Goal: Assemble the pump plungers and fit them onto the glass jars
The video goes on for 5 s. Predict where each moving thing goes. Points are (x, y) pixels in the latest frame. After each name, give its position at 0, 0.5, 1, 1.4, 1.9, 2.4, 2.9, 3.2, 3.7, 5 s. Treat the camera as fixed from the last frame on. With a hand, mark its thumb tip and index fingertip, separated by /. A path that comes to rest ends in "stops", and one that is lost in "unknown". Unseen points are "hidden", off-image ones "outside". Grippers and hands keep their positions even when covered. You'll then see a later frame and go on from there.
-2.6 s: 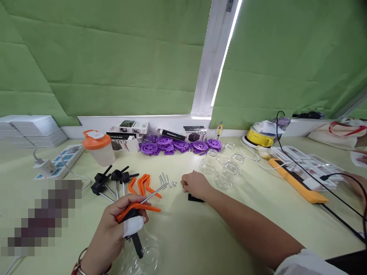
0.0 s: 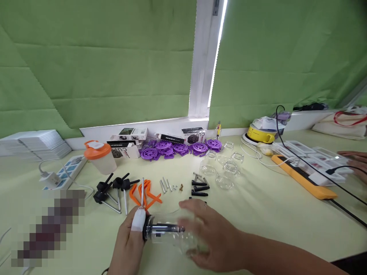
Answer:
clear glass jar: (177, 231) (179, 226) (190, 154) (182, 156) (185, 156) stops
black pump head with metal spout: (146, 227) (145, 223) (130, 212) (138, 213) (139, 214) (163, 230) (165, 211) (165, 210) stops
orange lever handle: (151, 204) (151, 201) (122, 193) (131, 194) (133, 196) (165, 212) (172, 233) (170, 232) stops
black plunger tube: (167, 228) (168, 222) (146, 194) (155, 197) (156, 197) (183, 223) (183, 211) (182, 209) (179, 206) (179, 206)
left hand: (148, 209)/(150, 224) (145, 208)/(146, 213) (128, 204)/(133, 205) (137, 204)/(141, 207) (136, 203)/(143, 210) (159, 218)/(163, 222) (175, 216)/(174, 210) (171, 214)/(173, 215) (172, 210)/(171, 217) (169, 210)/(170, 216)
right hand: (192, 259)/(178, 228) (195, 254)/(184, 206) (189, 168)/(198, 151) (178, 166)/(188, 155) (180, 169)/(194, 152) (190, 222)/(182, 219) (183, 211)/(181, 206) (182, 212)/(180, 203) (178, 211)/(178, 204) (178, 209)/(178, 204)

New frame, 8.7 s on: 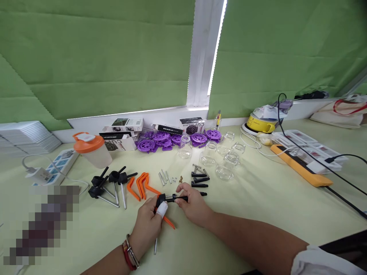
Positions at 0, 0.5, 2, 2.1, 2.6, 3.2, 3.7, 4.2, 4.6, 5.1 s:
black pump head with metal spout: (161, 199) (160, 199) (145, 200) (145, 200) (149, 199) (145, 201) stops
orange lever handle: (167, 221) (167, 220) (148, 225) (148, 225) (154, 219) (146, 214) stops
black plunger tube: (181, 198) (181, 197) hidden hidden (183, 211) (198, 205) (197, 203) (200, 200) (198, 200) (201, 195)
small metal spring: (169, 198) (169, 197) hidden hidden hidden hidden hidden (186, 202) (185, 199) hidden
left hand: (166, 203)/(166, 209) (165, 202)/(166, 208) (152, 199)/(149, 200) (152, 200)/(149, 200) (155, 200)/(149, 202) (181, 208)/(184, 200) (185, 203)/(185, 208) (176, 202)/(176, 208) (174, 202)/(176, 206) (185, 199)/(189, 192)
right hand: (177, 201)/(177, 197) (178, 201)/(177, 197) (173, 223)/(167, 220) (174, 215)/(171, 214) (183, 209)/(187, 207) (202, 206)/(201, 207) (201, 203)/(201, 204) (204, 200)/(204, 201) (197, 203)/(195, 198) (194, 174)/(189, 169)

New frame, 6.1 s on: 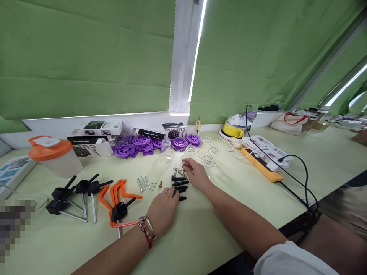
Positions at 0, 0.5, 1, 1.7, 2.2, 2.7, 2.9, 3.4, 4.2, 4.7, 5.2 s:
black pump head with metal spout: (119, 212) (119, 212) (119, 213) (147, 214) (140, 217) (120, 196) (121, 196) (146, 167) (133, 190) (62, 197) (77, 198)
orange lever handle: (121, 224) (121, 224) (128, 227) (136, 218) (124, 221) (105, 208) (108, 206) (101, 200) stops
left hand: (170, 202)/(179, 194) (165, 203)/(174, 191) (122, 213)/(115, 216) (139, 223)/(145, 198) (127, 228)/(141, 209) (115, 206)/(119, 193) (114, 207)/(120, 192) (97, 200)/(104, 192) (123, 203)/(126, 184) (73, 200)/(65, 190) (80, 203)/(76, 198)
right hand: (185, 168)/(182, 162) (192, 177)/(187, 176) (184, 175)/(181, 177) (151, 201)/(149, 206) (137, 196)/(144, 199) (146, 188)/(145, 192) (139, 189)/(141, 196) (147, 175)/(150, 182) (138, 196)/(140, 208) (151, 223)/(152, 232) (186, 197)/(181, 194)

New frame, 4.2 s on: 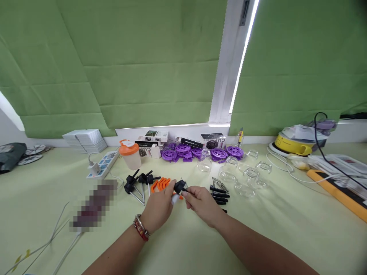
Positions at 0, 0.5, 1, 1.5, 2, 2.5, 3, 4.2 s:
black pump head with metal spout: (179, 186) (133, 179) (141, 183) (138, 184) stops
black pump head with metal spout: (150, 179) (150, 179) (150, 179) (150, 179) (150, 179) (150, 179) (150, 179) (147, 170)
left hand: (171, 195)/(173, 180) (139, 184)/(134, 175) (143, 187)/(140, 183) (152, 226)/(140, 204) (154, 225)/(141, 204) (155, 225)/(142, 204) (150, 213)/(143, 193) (150, 174)/(141, 160)
right hand: (184, 191)/(185, 203) (193, 219)/(193, 228) (228, 207)/(222, 203) (232, 223)/(232, 199) unknown

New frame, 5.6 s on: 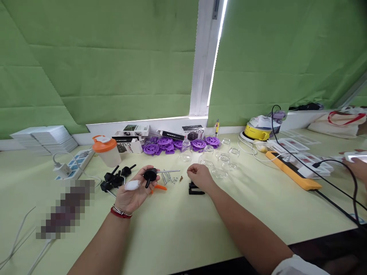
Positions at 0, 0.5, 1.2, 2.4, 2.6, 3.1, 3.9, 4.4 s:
black pump head with metal spout: (150, 176) (155, 183) (159, 186) stops
left hand: (142, 179)/(152, 167) (159, 180)/(162, 176) (166, 184)/(167, 180) (169, 183)/(168, 183) stops
right hand: (189, 173)/(187, 174) (191, 176)/(191, 174) (188, 178)/(188, 177) (187, 178)/(189, 183) stops

